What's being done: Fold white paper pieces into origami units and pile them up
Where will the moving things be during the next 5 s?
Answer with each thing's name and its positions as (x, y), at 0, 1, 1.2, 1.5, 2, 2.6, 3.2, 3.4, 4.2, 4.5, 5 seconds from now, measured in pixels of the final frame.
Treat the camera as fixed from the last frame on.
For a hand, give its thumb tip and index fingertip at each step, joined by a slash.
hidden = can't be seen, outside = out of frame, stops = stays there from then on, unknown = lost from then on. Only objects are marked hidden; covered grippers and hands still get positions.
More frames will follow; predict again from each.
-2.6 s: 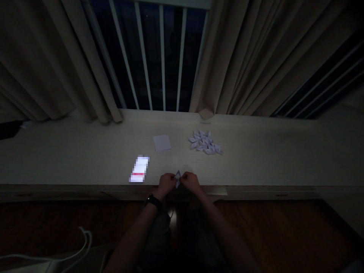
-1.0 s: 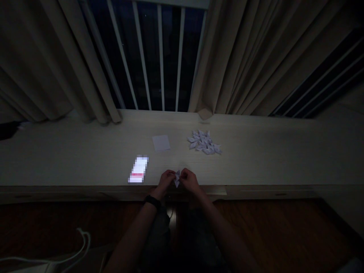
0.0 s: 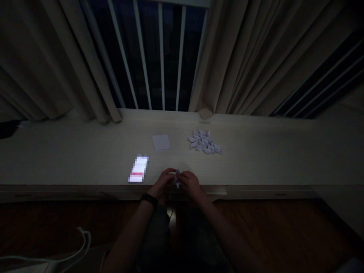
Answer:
folded white origami unit: (177, 178) (178, 180) (179, 180) (181, 178) (182, 175) (180, 176) (180, 177) (181, 176) (187, 167) (187, 145) (187, 137)
left hand: (176, 177)/(178, 172) (175, 175)/(177, 175) (177, 175)/(178, 177) (179, 174)/(179, 173) (183, 177)/(181, 173) (182, 178)/(182, 173) (182, 176)/(184, 175) (183, 177)/(185, 175) (174, 171)/(173, 168) stops
right hand: (179, 181)/(176, 176) (181, 183)/(177, 181) (182, 183)/(178, 180) (183, 179)/(179, 176) (185, 176)/(182, 176) (184, 177)/(180, 174) (185, 178)/(180, 175) (185, 179)/(180, 177) (191, 168)/(189, 167) (188, 145)/(189, 145) (187, 134)/(189, 135)

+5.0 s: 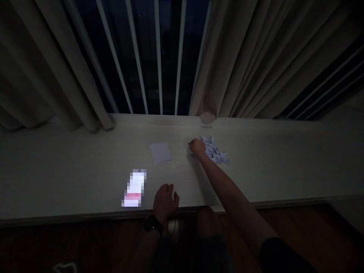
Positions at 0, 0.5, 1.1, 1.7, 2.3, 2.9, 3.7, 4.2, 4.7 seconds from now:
white square paper sheet: (161, 152) (161, 152) (161, 152) (161, 152) (161, 152) (161, 152) (160, 151) (173, 156) (188, 181)
left hand: (175, 193)/(175, 188) (175, 193)/(175, 188) (175, 193)/(175, 187) (175, 194)/(175, 188) (175, 193)/(175, 188) (169, 166)/(168, 161) (165, 158)/(163, 160) (175, 165)/(170, 162) (181, 186)/(177, 186)
right hand: (190, 143)/(192, 144) (197, 163)/(196, 163) (192, 152)/(192, 152) (191, 153)/(191, 153) (200, 158)/(199, 156) (199, 177)/(196, 176) stops

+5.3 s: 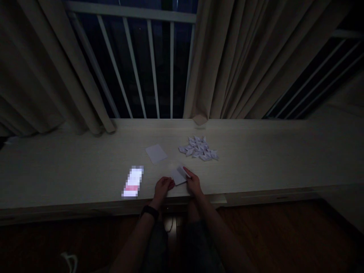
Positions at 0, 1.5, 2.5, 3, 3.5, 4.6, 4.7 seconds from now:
white square paper sheet: (180, 176) (178, 187) stops
left hand: (171, 178)/(170, 179) (175, 183)/(173, 177) stops
right hand: (188, 178)/(184, 168) (178, 180)/(178, 177) (177, 181)/(178, 177) (178, 180)/(179, 177) (178, 180)/(179, 178) (181, 178)/(180, 179) (181, 179)/(180, 179)

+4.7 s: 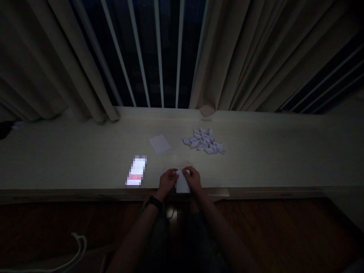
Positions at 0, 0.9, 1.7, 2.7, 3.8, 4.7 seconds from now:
white square paper sheet: (183, 181) (184, 182) (178, 175) (176, 178) (178, 177) (180, 177)
left hand: (179, 175)/(178, 171) (180, 175)/(178, 172) (176, 170)/(175, 167) (176, 175)/(174, 179) (176, 177)/(179, 170) (174, 178)/(178, 170)
right hand: (184, 170)/(184, 171) (184, 170)/(184, 171) (180, 172)/(179, 166) (179, 179)/(179, 169) (178, 179)/(179, 169) (186, 179)/(183, 169)

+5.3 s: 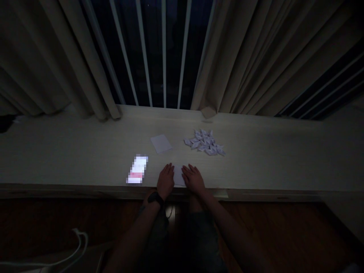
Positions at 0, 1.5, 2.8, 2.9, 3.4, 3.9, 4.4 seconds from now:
left hand: (172, 174)/(175, 167) (180, 173)/(183, 169) (180, 175)/(184, 171) (181, 175)/(184, 171) (186, 185)/(188, 176) (175, 187)/(176, 177) (178, 189)/(180, 180)
right hand: (184, 175)/(181, 169) (185, 174)/(183, 170) (185, 180)/(181, 173) (186, 181)/(182, 174) stops

